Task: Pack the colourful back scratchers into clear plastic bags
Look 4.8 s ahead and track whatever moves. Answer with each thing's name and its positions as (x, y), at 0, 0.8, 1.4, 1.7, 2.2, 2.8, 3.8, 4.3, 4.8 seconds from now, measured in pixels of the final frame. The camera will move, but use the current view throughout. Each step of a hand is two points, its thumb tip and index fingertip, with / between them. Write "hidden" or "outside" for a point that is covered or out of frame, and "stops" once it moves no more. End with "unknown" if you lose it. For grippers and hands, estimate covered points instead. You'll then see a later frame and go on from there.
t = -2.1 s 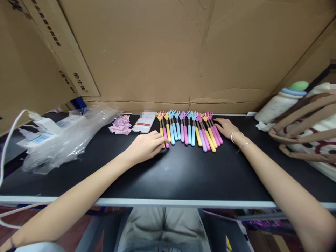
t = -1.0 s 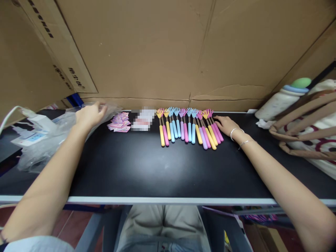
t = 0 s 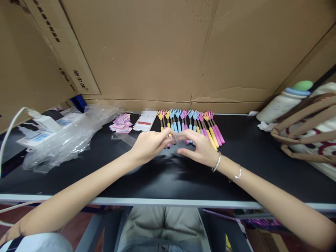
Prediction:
clear plastic sleeve bag: (131, 141) (163, 149) (168, 154) (172, 151) (187, 128) (187, 119) (174, 135) stops
pink back scratcher: (217, 129) (217, 129) (217, 129) (217, 129) (217, 129) (217, 129) (217, 129) (220, 130) (233, 121)
left hand: (171, 138)/(173, 137) (172, 144)/(174, 145) (173, 153)/(175, 154) (172, 152)/(175, 151) (165, 141)/(167, 139) (158, 125)/(157, 124) (171, 144)/(171, 142) (171, 146)/(169, 144) (171, 144)/(168, 144)
right hand: (175, 150)/(175, 142) (186, 130)/(190, 132) (178, 142)/(179, 143) (182, 135)/(184, 137) (216, 109)/(217, 109) (217, 110)/(218, 112) unknown

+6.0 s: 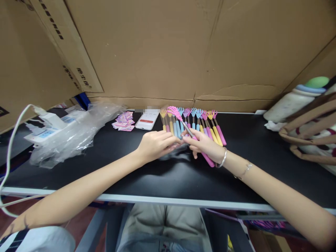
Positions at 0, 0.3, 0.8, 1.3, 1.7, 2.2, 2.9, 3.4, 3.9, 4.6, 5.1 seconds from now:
clear plastic sleeve bag: (172, 130) (161, 119) (171, 142) (165, 139) (165, 139) (164, 138) (160, 135) (163, 136) (133, 143) stops
pink back scratcher: (192, 136) (195, 133) (199, 130) (202, 127) (202, 127) (203, 127) (205, 124) (197, 130) (197, 134) (196, 131) (201, 126)
left hand: (177, 144)/(177, 142) (177, 147)/(181, 138) (176, 152)/(179, 135) (174, 145)/(174, 132) (175, 147)/(174, 133) (173, 143)/(174, 131) (170, 136)/(171, 128) (171, 138)/(173, 127) (174, 141)/(178, 126) (173, 139)/(176, 126) (172, 140)/(174, 127)
right hand: (181, 138)/(182, 137) (183, 137)/(183, 134) (188, 137)/(186, 132) (192, 131)/(191, 125) (191, 130)/(191, 125) (192, 128)/(193, 124) (198, 120)/(197, 122) (189, 128)/(191, 133) (187, 129)/(189, 132) (189, 128)/(192, 131) (194, 123)/(196, 125)

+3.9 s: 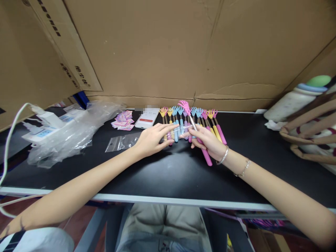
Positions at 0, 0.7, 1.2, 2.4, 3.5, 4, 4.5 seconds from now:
clear plastic sleeve bag: (132, 143) (133, 143) (131, 141) (158, 133) (132, 138) (163, 139) (164, 136)
pink back scratcher: (197, 133) (197, 130) (202, 125) (201, 129) (197, 133) (187, 139) (186, 138)
left hand: (174, 140)/(178, 125) (173, 139)/(176, 125) (172, 139)/(174, 126) (169, 136)/(171, 122) (171, 142)/(175, 128) (172, 143)/(176, 130) (171, 139)/(174, 130)
right hand: (187, 129)/(189, 132) (189, 127)/(192, 130) (195, 122)/(196, 124) (206, 130)/(203, 130) (202, 133)/(197, 132) (192, 139)/(187, 137) (193, 142)/(193, 138)

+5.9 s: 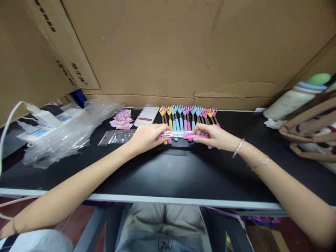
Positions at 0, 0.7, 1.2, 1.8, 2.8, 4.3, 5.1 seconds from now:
clear plastic sleeve bag: (164, 135) (164, 137) (161, 134) (165, 141) (165, 133) (165, 131) (169, 129)
pink back scratcher: (183, 137) (173, 138) (172, 136) (161, 140) (161, 135) (165, 132) (171, 128)
left hand: (169, 138)/(169, 133) (171, 140)/(171, 133) (168, 136)/(167, 131) (172, 144)/(172, 139) (169, 133)/(169, 127) (169, 135)/(165, 130) (157, 136)/(156, 135)
right hand: (193, 140)/(194, 138) (188, 139)/(191, 134) (200, 136)/(190, 134) (186, 142)/(186, 139) (190, 128)/(185, 128) (196, 120)/(193, 126) (203, 115)/(200, 116)

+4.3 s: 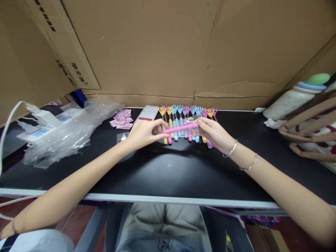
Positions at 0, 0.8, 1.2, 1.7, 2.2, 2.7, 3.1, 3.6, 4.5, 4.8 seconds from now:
clear plastic sleeve bag: (165, 131) (169, 129) (174, 140) (173, 143) (177, 137) (179, 135) (179, 132) (179, 131) (186, 116) (181, 127)
pink back scratcher: (165, 132) (172, 128) (178, 139) (176, 142) (179, 137) (180, 136) (181, 133) (181, 132) (189, 117) (182, 128)
left hand: (169, 135)/(165, 130) (158, 136)/(157, 135) (162, 142)/(161, 141) (160, 142)/(161, 138) (156, 138)/(157, 132) (154, 135)/(154, 131) (155, 130)/(155, 126) (155, 127)/(154, 125) (174, 141)/(178, 133) (174, 144)/(179, 133)
right hand: (196, 120)/(194, 126) (204, 115)/(200, 116) (201, 121)/(195, 121) (196, 147)/(194, 143) (199, 140)/(196, 134) (199, 138)/(198, 134) (200, 138)/(198, 134) (205, 138)/(202, 135) (197, 129)/(197, 134) (185, 138)/(187, 141)

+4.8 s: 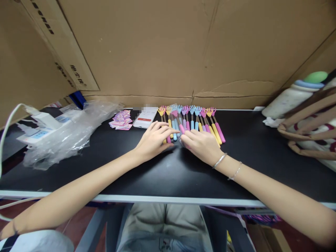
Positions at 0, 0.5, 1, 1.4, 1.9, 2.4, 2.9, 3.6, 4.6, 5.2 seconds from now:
clear plastic sleeve bag: (180, 127) (178, 132) (176, 132) stops
pink back scratcher: (181, 127) (178, 131) (176, 132) stops
left hand: (173, 144)/(177, 133) (175, 151)/(176, 139) (177, 151)/(173, 149) (178, 151)/(171, 151) (176, 150)/(172, 149) (175, 149)/(174, 148) (173, 147)/(172, 146) (167, 147)/(170, 148) (170, 144)/(172, 146) (170, 140)/(169, 142)
right hand: (184, 138)/(185, 140) (182, 151)/(181, 144) (179, 155)/(182, 151) (179, 149)/(182, 150) (178, 150)/(182, 150) (180, 148)/(180, 147) (180, 146)/(180, 147) (185, 149)/(181, 150) (188, 147)/(181, 150) (185, 148)/(181, 150)

